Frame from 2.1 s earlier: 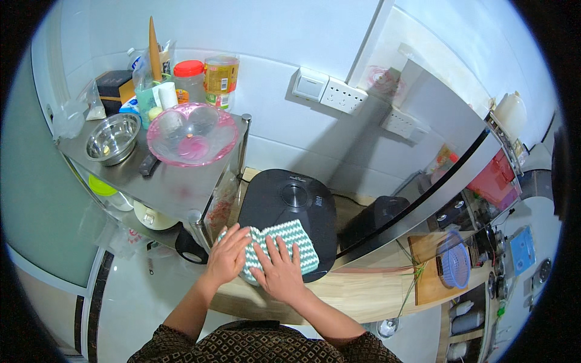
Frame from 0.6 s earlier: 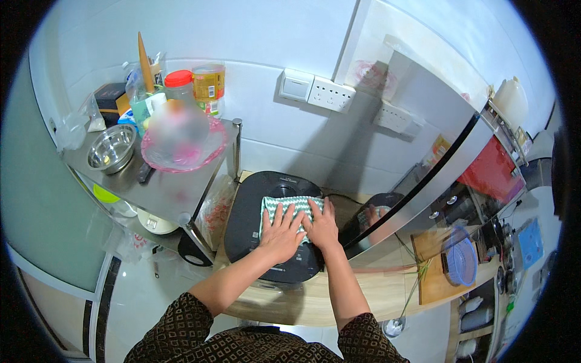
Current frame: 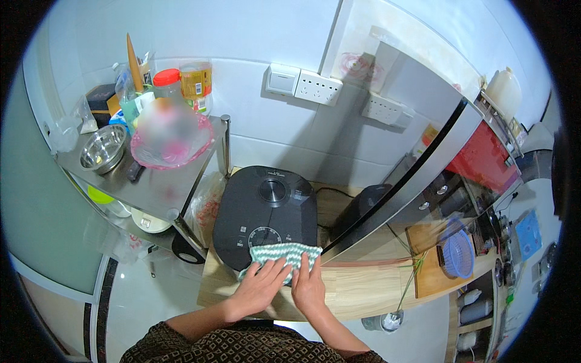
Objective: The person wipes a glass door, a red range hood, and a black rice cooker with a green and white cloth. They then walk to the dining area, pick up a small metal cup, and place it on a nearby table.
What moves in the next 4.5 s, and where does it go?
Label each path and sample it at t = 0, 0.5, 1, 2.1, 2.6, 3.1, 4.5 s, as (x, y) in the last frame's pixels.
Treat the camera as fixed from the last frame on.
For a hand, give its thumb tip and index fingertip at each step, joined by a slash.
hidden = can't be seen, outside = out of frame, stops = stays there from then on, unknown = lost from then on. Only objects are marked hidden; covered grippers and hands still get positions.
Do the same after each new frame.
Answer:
green and white striped cloth: (283, 259) (259, 254) (256, 256) (274, 178) (290, 205) (254, 223) (253, 261)
left hand: (280, 284)/(287, 266) (242, 270)/(244, 258) (238, 271)/(239, 261) (269, 185)/(267, 172) (298, 220)/(302, 206) (243, 238)/(241, 223) (229, 279)/(227, 268)
right hand: (294, 271)/(305, 253) (249, 276)/(254, 251) (248, 274)/(250, 254) (276, 175)/(276, 167) (305, 218)/(311, 207) (251, 237)/(253, 218) (243, 282)/(237, 270)

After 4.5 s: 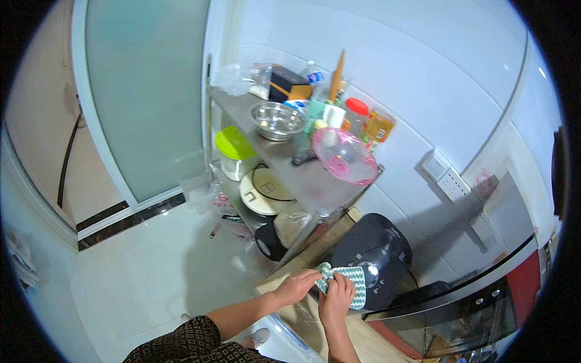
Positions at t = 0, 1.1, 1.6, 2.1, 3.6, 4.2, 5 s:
green and white striped cloth: (343, 283) (106, 215) (75, 118) (96, 90) (90, 70) (90, 60) (94, 70)
left hand: (312, 285)/(319, 276) (97, 215)/(99, 209) (70, 127)/(71, 118) (91, 103)/(92, 95) (81, 82)/(85, 72) (80, 73)/(84, 63) (88, 83)/(88, 75)
right hand: (320, 294)/(327, 282) (109, 223)/(114, 217) (87, 124)/(84, 117) (92, 99)/(96, 90) (91, 84)/(91, 71) (88, 72)/(97, 62) (92, 78)/(98, 68)

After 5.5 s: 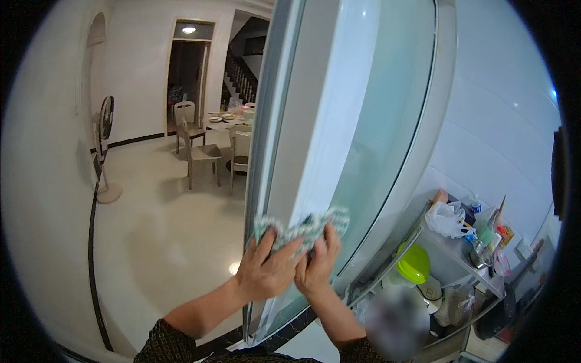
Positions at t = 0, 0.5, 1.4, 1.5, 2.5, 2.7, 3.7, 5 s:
green and white striped cloth: (300, 233) (310, 221) (327, 178) (331, 176) (319, 228) (320, 220) (354, 202) (316, 214)
left hand: (290, 265)/(296, 253) (300, 258)/(304, 240) (320, 222)/(327, 197) (322, 216)/(329, 191) (309, 260)/(314, 242) (309, 256)/(316, 237) (346, 229)/(356, 211) (304, 250)/(308, 234)
right hand: (300, 248)/(311, 229) (308, 239)/(320, 217) (335, 191)/(337, 174) (337, 186)/(340, 169) (320, 241)/(325, 231) (321, 235)/(326, 221) (353, 208)/(358, 195) (315, 230)/(316, 219)

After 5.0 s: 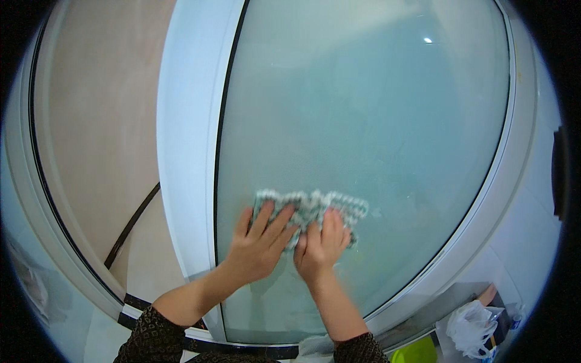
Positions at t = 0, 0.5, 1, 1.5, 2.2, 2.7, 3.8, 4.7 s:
green and white striped cloth: (309, 214) (285, 270) (309, 170) (287, 221) (289, 237) (288, 233) (232, 192) (226, 276)
left hand: (276, 240)/(287, 225) (258, 285)/(266, 274) (275, 198)/(291, 175) (261, 244)/(269, 227) (263, 263)/(268, 241) (265, 258)/(268, 239) (206, 222)/(202, 197) (217, 293)/(206, 273)
right hand: (300, 230)/(307, 220) (285, 283)/(288, 275) (305, 193)/(315, 172) (282, 237)/(286, 230) (285, 254)/(287, 241) (281, 252)/(286, 240) (223, 224)/(226, 195) (217, 298)/(212, 283)

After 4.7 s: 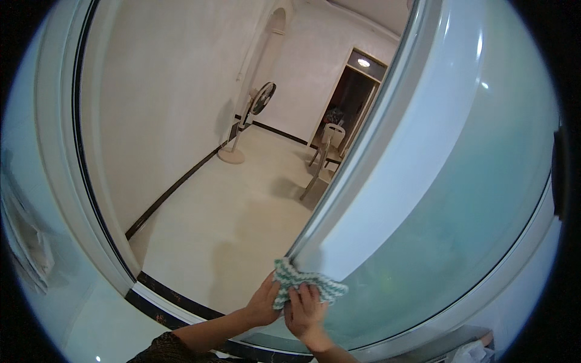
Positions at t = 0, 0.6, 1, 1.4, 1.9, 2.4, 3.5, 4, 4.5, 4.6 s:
green and white striped cloth: (306, 284) (355, 261) (354, 290) (339, 313) (328, 308) (363, 285) hidden (365, 260) (376, 236) (379, 237)
left hand: (287, 299)/(284, 278) (319, 275)/(335, 254) (320, 290)/(332, 279) (302, 293)/(318, 289) (295, 276)/(311, 278) (348, 284)/(367, 275) (326, 302)/(324, 308) (358, 261)/(361, 268) (373, 232)/(379, 232) (378, 231)/(383, 233)
right hand: (288, 305)/(291, 289) (320, 269)/(334, 261) (322, 297)/(334, 297) (309, 322)/(324, 330) (301, 315)/(316, 333) (341, 279)/(354, 271) unknown

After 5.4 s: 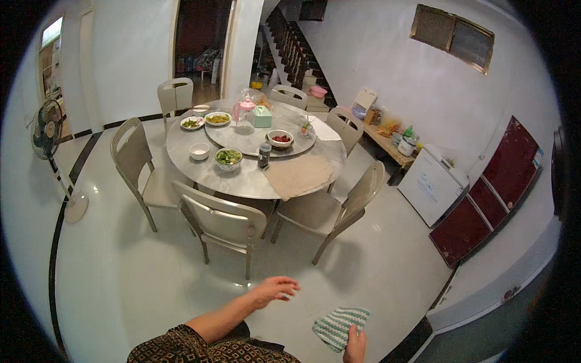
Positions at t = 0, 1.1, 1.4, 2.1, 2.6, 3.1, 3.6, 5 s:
green and white striped cloth: (339, 327) (331, 234) (336, 205) (272, 188) (173, 236) (110, 213) (80, 193) (85, 125)
dark cup with gray lid: (264, 156) (257, 164) (270, 159) (279, 208) (174, 260) (121, 241) (93, 223) (82, 136)
left hand: (292, 285)/(296, 284) (266, 166)/(250, 162) (279, 159)/(265, 158) (276, 204)/(263, 207) (167, 247)/(169, 248) (113, 232)/(133, 235) (86, 217)/(93, 212) (82, 133)/(88, 136)
right hand: (346, 329)/(347, 325) (338, 231)/(337, 238) (339, 206)/(336, 207) (275, 187)/(266, 190) (174, 238)/(167, 234) (108, 211)/(105, 215) (82, 201)/(78, 197) (87, 121)/(86, 125)

